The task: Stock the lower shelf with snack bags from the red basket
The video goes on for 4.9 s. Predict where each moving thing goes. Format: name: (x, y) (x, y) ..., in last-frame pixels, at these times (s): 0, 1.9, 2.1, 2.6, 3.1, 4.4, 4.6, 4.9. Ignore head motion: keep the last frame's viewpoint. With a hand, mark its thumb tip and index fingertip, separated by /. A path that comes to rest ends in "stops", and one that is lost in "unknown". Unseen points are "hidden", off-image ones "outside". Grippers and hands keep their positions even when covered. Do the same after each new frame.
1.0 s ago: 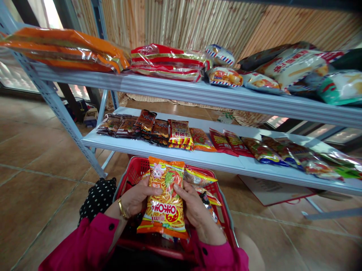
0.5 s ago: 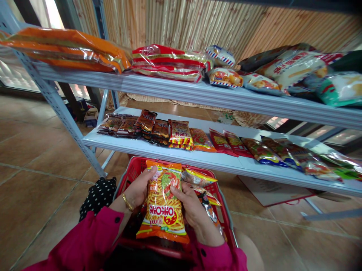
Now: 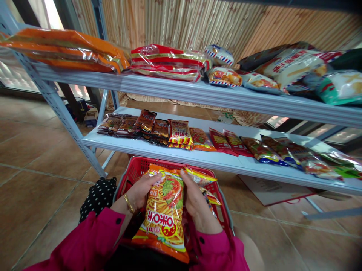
orange Mimi snack bag: (164, 211) (169, 203) (169, 202) (164, 190) (166, 188) (166, 174) (167, 173) (170, 173)
left hand: (164, 176)/(168, 178) (167, 174)/(170, 174) (168, 174)/(170, 174) (160, 166)/(163, 164) (161, 165)/(164, 163) (163, 180)/(165, 172) (162, 180)/(165, 171) (165, 194)/(168, 181)
right hand: (181, 171)/(176, 172) (189, 166)/(181, 166) (191, 165)/(182, 165) (175, 181)/(172, 175) (176, 181)/(173, 175) (176, 192)/(173, 181) (176, 190)/(175, 183) (178, 188)/(176, 181)

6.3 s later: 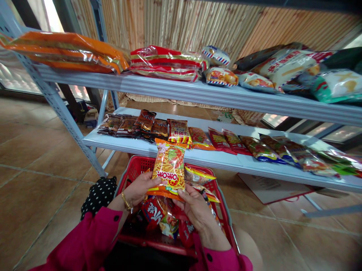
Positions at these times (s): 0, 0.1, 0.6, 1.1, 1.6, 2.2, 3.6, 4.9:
orange Mimi snack bag: (169, 168) (169, 167) (172, 164) (178, 160) (202, 155) (211, 136) (202, 136) (202, 136)
yellow striped prawn cracker bag: (199, 176) (199, 176) (199, 176) (199, 176) (199, 176) (199, 176) (199, 176) (170, 178)
left hand: (164, 180)/(167, 178) (164, 179)/(167, 178) (169, 175)/(171, 173) (171, 172)/(174, 170) (192, 164)/(193, 163) (203, 148)/(202, 147) (157, 169)/(159, 169) (154, 166)/(168, 176)
right hand: (178, 189)/(177, 182) (179, 189)/(178, 182) (189, 182)/(185, 175) (191, 178)/(188, 173) (214, 175)/(205, 169) (221, 151)/(217, 147) (202, 152)/(203, 153) (185, 186)/(179, 181)

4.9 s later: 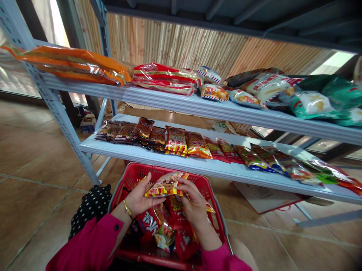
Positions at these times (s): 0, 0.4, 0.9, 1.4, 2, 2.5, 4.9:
yellow striped prawn cracker bag: (167, 185) (164, 184) (169, 190) (164, 195) (165, 203) (164, 207) (162, 206)
left hand: (151, 173)/(165, 183) (158, 185)/(160, 179) (164, 193)/(163, 177) (161, 187)/(165, 182) (164, 195)/(167, 187) (157, 174)/(161, 176) (154, 173)/(163, 175)
right hand: (182, 193)/(176, 189) (184, 191)/(182, 185) (177, 187)/(176, 179) (174, 194)/(173, 182) (182, 181)/(183, 176) (180, 182)/(180, 183) (176, 182)/(171, 177)

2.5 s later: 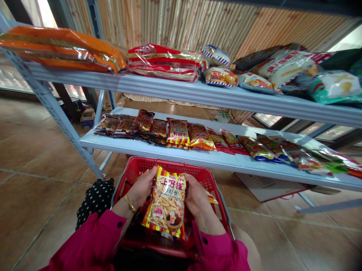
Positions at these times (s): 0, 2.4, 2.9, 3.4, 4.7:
yellow striped prawn cracker bag: (167, 202) (165, 200) (169, 191) (166, 186) (167, 170)
left hand: (159, 169)/(163, 171) (156, 167)/(165, 169) (165, 188)/(167, 180) (164, 181)/(165, 179) (161, 192)/(160, 175)
right hand: (183, 176)/(183, 177) (179, 176)/(173, 171) (187, 170)/(184, 170) (187, 170)/(180, 172) (177, 195)/(177, 177)

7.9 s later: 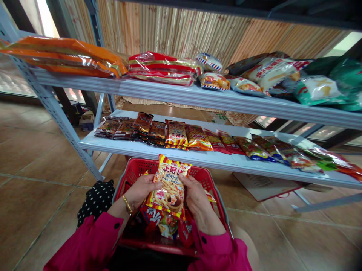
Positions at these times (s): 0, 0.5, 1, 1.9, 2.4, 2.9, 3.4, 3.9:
yellow striped prawn cracker bag: (170, 186) (167, 181) (167, 172) (170, 162) (173, 156) (175, 149) (182, 126) (180, 122)
left hand: (164, 186)/(167, 179) (162, 181)/(164, 176) (160, 176)/(162, 172) (161, 178)/(158, 171) (161, 172)/(161, 166) (163, 166)/(161, 161) (170, 138)/(168, 137) (172, 132)/(170, 130)

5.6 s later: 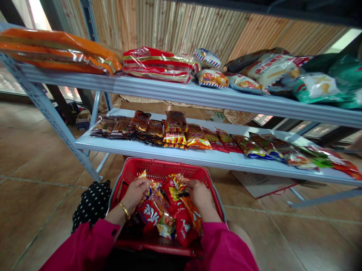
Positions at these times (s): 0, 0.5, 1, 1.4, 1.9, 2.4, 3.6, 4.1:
yellow striped prawn cracker bag: (180, 183) (177, 178) (170, 191) (171, 187) (167, 195) (161, 197) (159, 211) (163, 210)
left hand: (153, 183)/(150, 187) (154, 178)/(154, 181) (161, 192)/(165, 187) (166, 200)/(166, 178) (162, 187)/(165, 180) (162, 191)/(162, 181) (156, 178)/(158, 181) (155, 175)/(159, 178)
right hand: (190, 188)/(184, 184) (191, 180)/(184, 177) (183, 190)/(179, 183) (182, 187)/(181, 182) (175, 197)/(172, 186) (170, 196)/(168, 187) (177, 181)/(172, 182) unknown

